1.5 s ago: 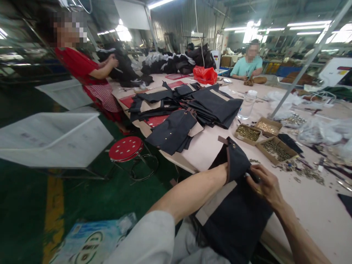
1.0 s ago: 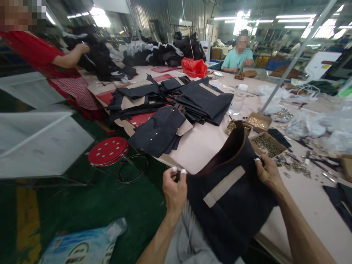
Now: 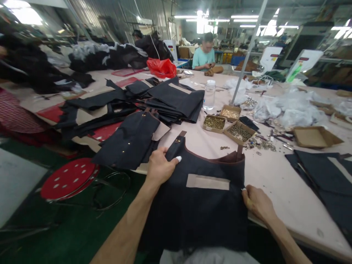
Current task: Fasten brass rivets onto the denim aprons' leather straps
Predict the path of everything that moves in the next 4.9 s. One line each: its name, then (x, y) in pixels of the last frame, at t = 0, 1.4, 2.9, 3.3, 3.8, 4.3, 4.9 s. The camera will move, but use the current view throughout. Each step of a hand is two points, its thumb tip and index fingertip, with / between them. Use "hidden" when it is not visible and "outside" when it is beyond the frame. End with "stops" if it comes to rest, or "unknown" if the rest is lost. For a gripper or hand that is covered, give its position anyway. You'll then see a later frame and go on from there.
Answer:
dark denim apron with beige pocket and leather straps: (199, 199) (198, 184) stops
left hand: (178, 158)/(172, 154) (238, 178)/(239, 166) stops
right hand: (245, 189)/(247, 196) (251, 148)/(250, 148) (242, 159)/(241, 160) (243, 158)/(242, 158) (241, 158)/(242, 157) (243, 146)/(245, 147) (245, 147)/(244, 149)

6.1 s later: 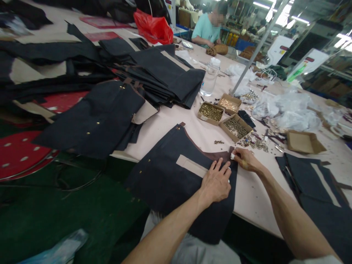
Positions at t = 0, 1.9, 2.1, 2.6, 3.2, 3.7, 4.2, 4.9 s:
dark denim apron with beige pocket and leather straps: (184, 183) (178, 185) (178, 187) (187, 258) (129, 253) (112, 202) (156, 202) (178, 189)
left hand: (230, 184)/(231, 171) (236, 196)/(227, 185) (241, 206)/(230, 191) (235, 257)/(239, 260) unknown
right hand: (236, 157)/(235, 157) (235, 177)/(242, 174) (235, 178)/(242, 172) (240, 174)/(234, 173) (228, 213)/(214, 192) (213, 202)/(206, 174) (227, 189)/(227, 182) (231, 153)/(231, 148)

